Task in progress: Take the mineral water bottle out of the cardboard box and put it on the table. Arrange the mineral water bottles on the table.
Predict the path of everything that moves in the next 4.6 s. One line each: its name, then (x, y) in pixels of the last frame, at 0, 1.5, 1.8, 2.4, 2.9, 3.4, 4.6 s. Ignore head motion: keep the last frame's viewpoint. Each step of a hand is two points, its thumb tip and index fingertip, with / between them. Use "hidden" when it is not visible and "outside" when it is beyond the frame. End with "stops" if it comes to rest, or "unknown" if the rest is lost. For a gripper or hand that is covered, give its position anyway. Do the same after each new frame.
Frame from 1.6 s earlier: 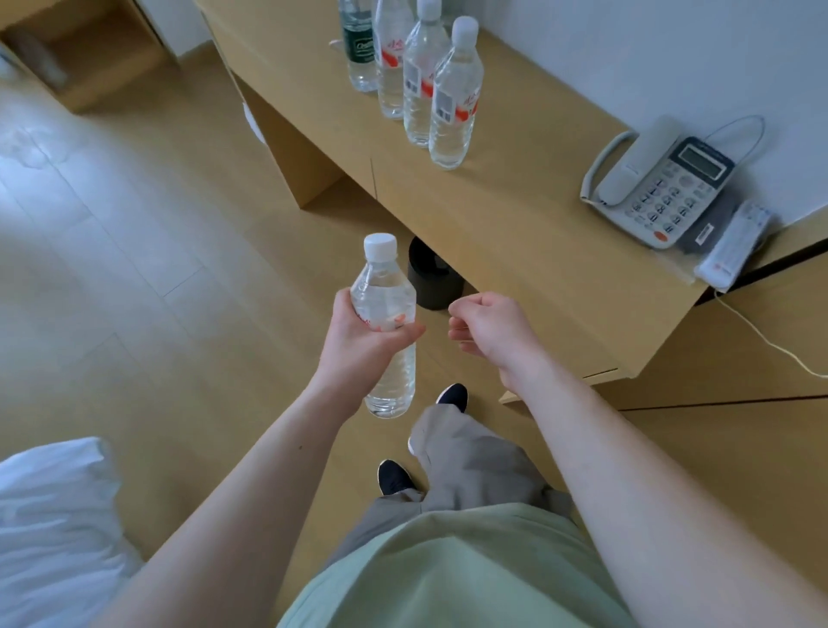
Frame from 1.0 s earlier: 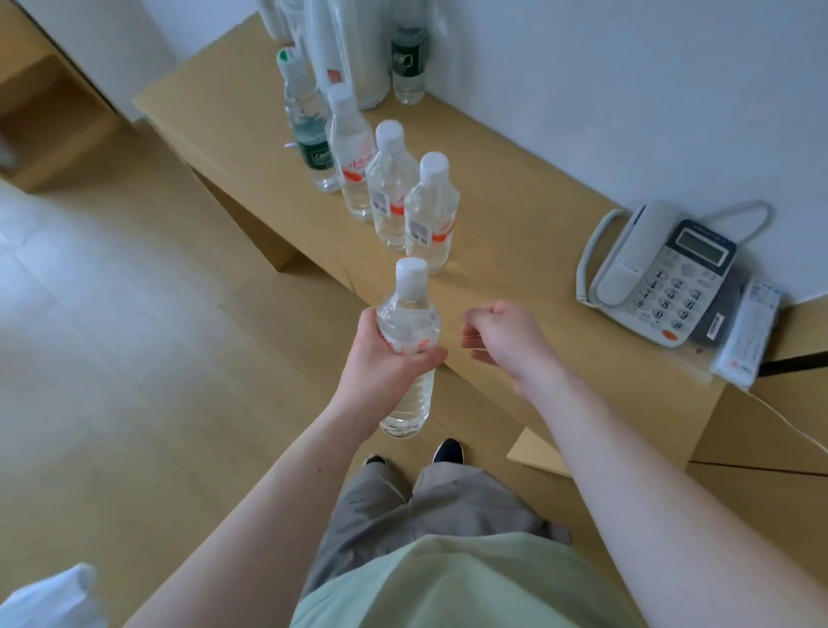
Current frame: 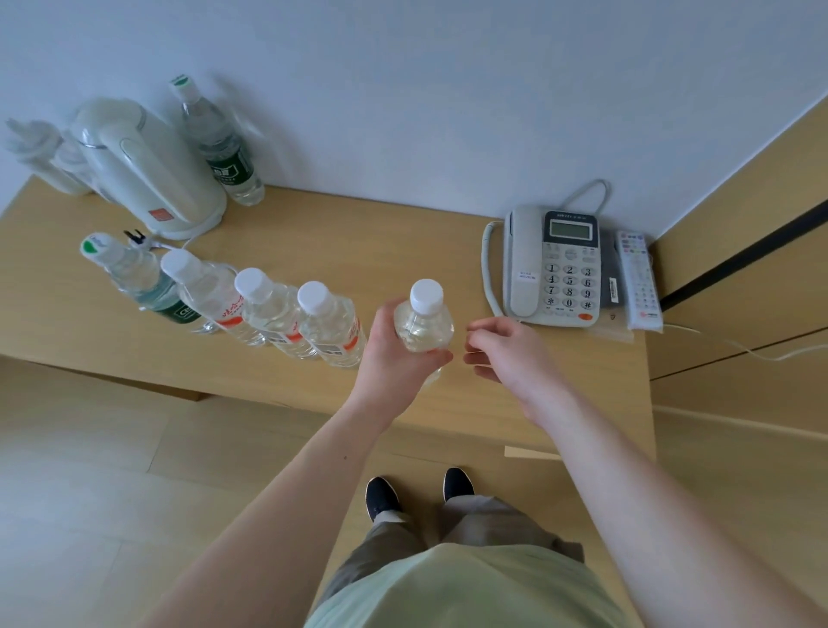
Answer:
clear water bottle with green label: (153, 286) (153, 286) (153, 286) (153, 286) (153, 286) (165, 285) (219, 203)
left hand: (452, 354)/(416, 305) (392, 405)/(343, 361) (338, 434)/(296, 384) (151, 422)/(125, 376) (106, 304)/(64, 273) (144, 261)/(134, 247) (210, 173)/(205, 148)
right hand: (472, 337)/(465, 331) (470, 333)/(463, 331) (412, 385)/(408, 387) (244, 396)/(244, 398) (156, 276)/(161, 283) (154, 202)/(168, 210) (233, 153)/(235, 158)

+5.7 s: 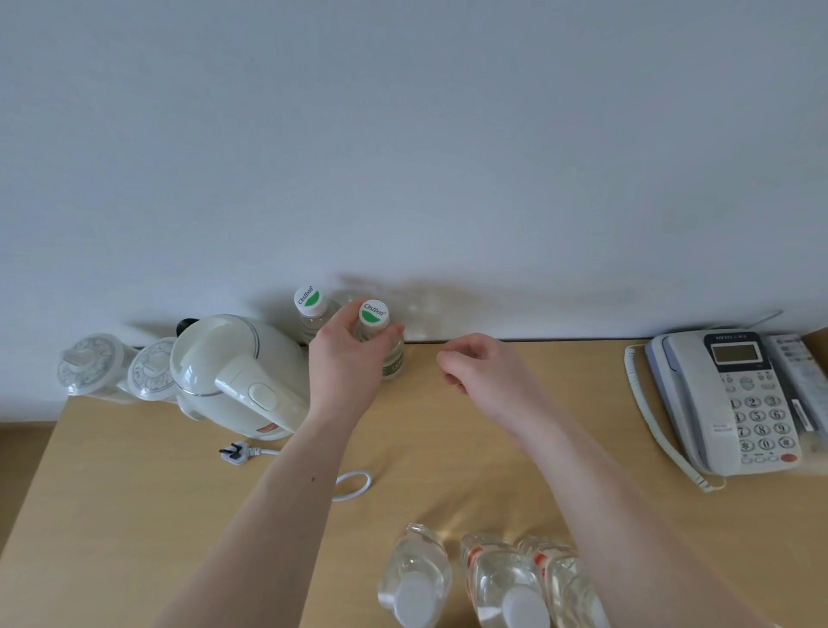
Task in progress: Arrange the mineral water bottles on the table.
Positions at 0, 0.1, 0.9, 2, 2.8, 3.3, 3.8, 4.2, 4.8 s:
clear water bottle with green label: (382, 343) (382, 340) (375, 325) stops
clear water bottle with red label and white cap: (415, 575) (415, 575) (415, 575) (415, 575) (417, 537) (438, 447) (438, 372) (447, 342) (438, 330)
left hand: (396, 323)/(386, 318) (398, 320)/(388, 319) (387, 340)/(363, 304) (422, 541)/(414, 500) (438, 578)/(446, 526) (468, 464)/(465, 418) (468, 371)/(459, 339) (474, 334)/(465, 309) (455, 318)/(451, 292)
right hand: (440, 353)/(437, 351) (440, 354)/(437, 353) (445, 395)/(442, 392) (468, 550)/(455, 525) (456, 497)/(448, 493) (476, 417)/(468, 413) (484, 364)/(476, 359) (476, 339)/(471, 332) (469, 329)/(466, 322)

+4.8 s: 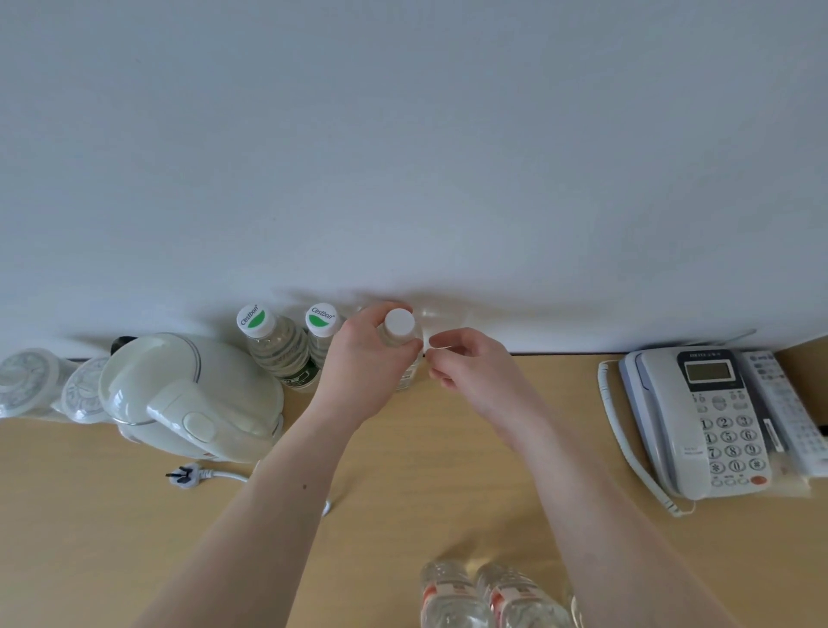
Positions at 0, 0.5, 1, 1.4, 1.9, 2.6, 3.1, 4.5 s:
clear water bottle with red label and white cap: (453, 601) (453, 601) (453, 601) (453, 601) (453, 601) (453, 601) (461, 587) (452, 377)
left hand: (415, 338)/(411, 311) (406, 350)/(397, 294) (396, 372)/(385, 311) (404, 446)/(401, 404) (426, 548)/(440, 511) outside/(487, 598) outside/(486, 576) (467, 405)/(456, 338)
right hand: (428, 351)/(426, 343) (439, 365)/(434, 354) (445, 413)/(441, 402) (473, 469)/(466, 451) (492, 543)/(482, 528) (502, 588)/(484, 567) (494, 521)/(482, 524) (504, 357)/(496, 356)

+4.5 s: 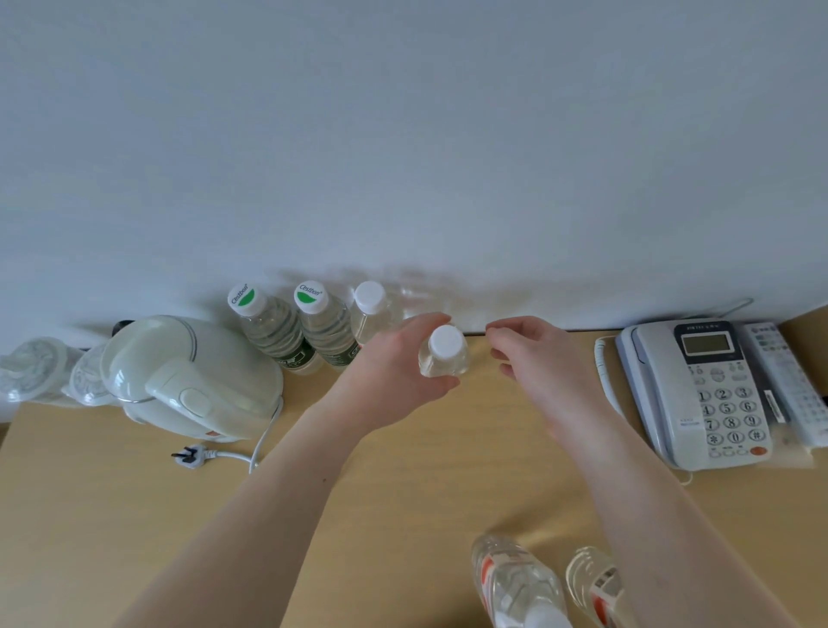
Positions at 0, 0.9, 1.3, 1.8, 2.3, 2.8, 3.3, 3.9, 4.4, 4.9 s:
clear water bottle with red label and white cap: (444, 354) (451, 327) (441, 322) (429, 328) stops
clear water bottle with red label and white cap: (519, 587) (519, 587) (519, 587) (519, 587) (519, 587) (519, 587) (519, 587) (524, 587) (515, 525) (511, 441)
left hand: (456, 379)/(445, 314) (471, 328)/(428, 286) (449, 340)/(408, 282) (428, 377)/(394, 312) (433, 420)/(411, 352) (482, 519)/(489, 474) outside/(546, 573) outside/(565, 574) (519, 576)/(548, 504) (513, 482)/(531, 415)
right hand: (491, 329)/(484, 329) (486, 325)/(477, 326) (493, 334)/(483, 332) (496, 364)/(486, 366) (496, 409)/(489, 410) (536, 487)/(524, 480) (553, 536)/(540, 515) (560, 532)/(547, 512) (556, 477)/(546, 464) (540, 404)/(529, 395)

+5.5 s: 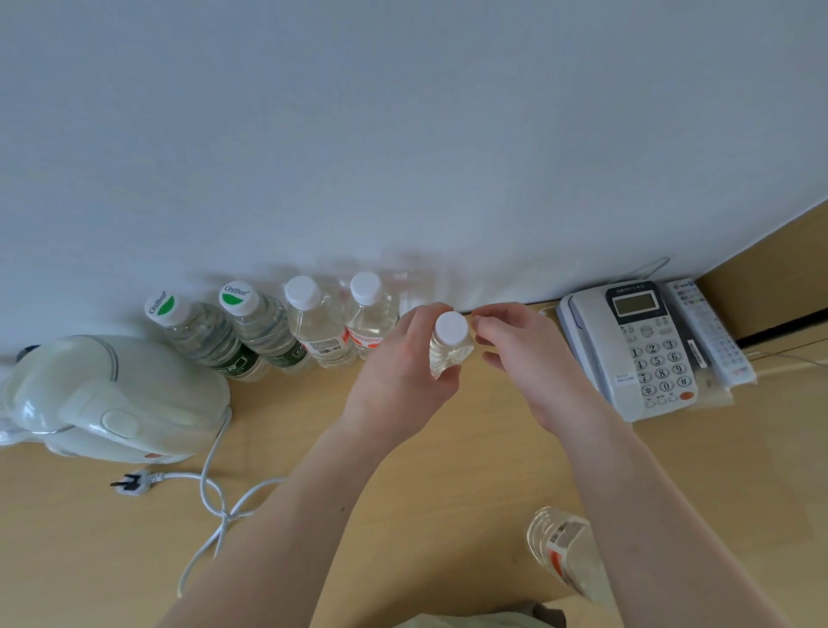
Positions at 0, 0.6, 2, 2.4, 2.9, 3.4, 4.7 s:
clear water bottle with red label and white cap: (572, 554) (572, 554) (572, 554) (572, 554) (572, 554) (572, 554) (593, 561)
clear water bottle with red label and white cap: (448, 346) (451, 318) (434, 300) stops
left hand: (452, 369)/(448, 314) (463, 335)/(444, 288) (443, 341)/(442, 282) (456, 375)/(448, 344) (475, 450)/(473, 430) (530, 506)/(528, 495) (583, 527)/(587, 511)
right hand: (476, 320)/(467, 313) (476, 300)/(470, 288) (471, 322)/(464, 306) (488, 368)/(478, 346) (503, 445)/(496, 426) (554, 524)/(561, 492) (564, 569)/(624, 525)

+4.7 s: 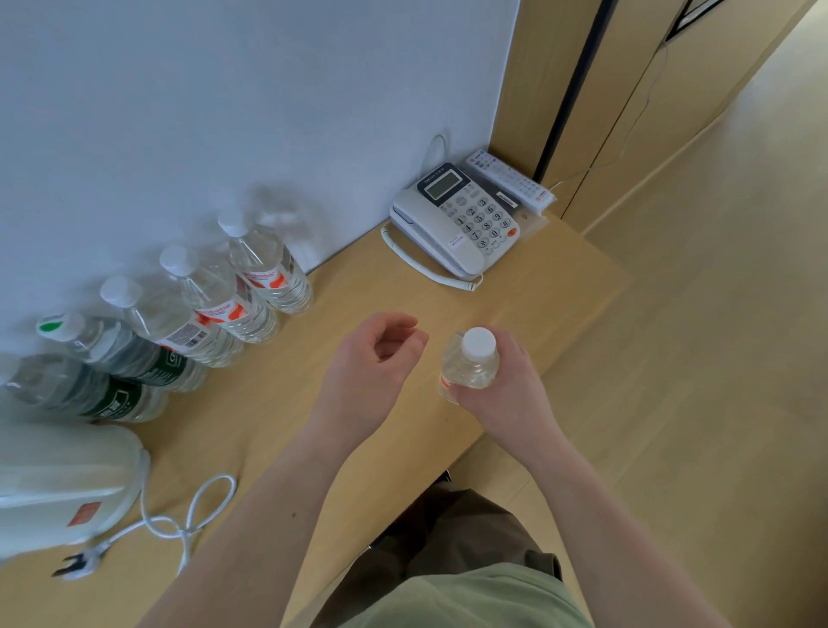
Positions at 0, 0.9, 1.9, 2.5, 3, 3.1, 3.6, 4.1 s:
clear water bottle with red label and white cap: (468, 366) (395, 321) (322, 255) (304, 234) (307, 232) (306, 231) (299, 236) (299, 236)
left hand: (422, 333)/(420, 321) (309, 302)/(307, 292) (272, 259)/(266, 246) (264, 263)/(262, 254) (267, 263)/(261, 252) (266, 263)/(261, 251) (228, 280)/(225, 270) (131, 324)/(123, 312)
right hand: (446, 381)/(472, 327) (375, 336)/(396, 287) (301, 269)/(321, 226) (278, 243)/(308, 205) (285, 243)/(309, 205) (284, 242)/(309, 204) (276, 295)/(303, 267) (172, 333)/(164, 309)

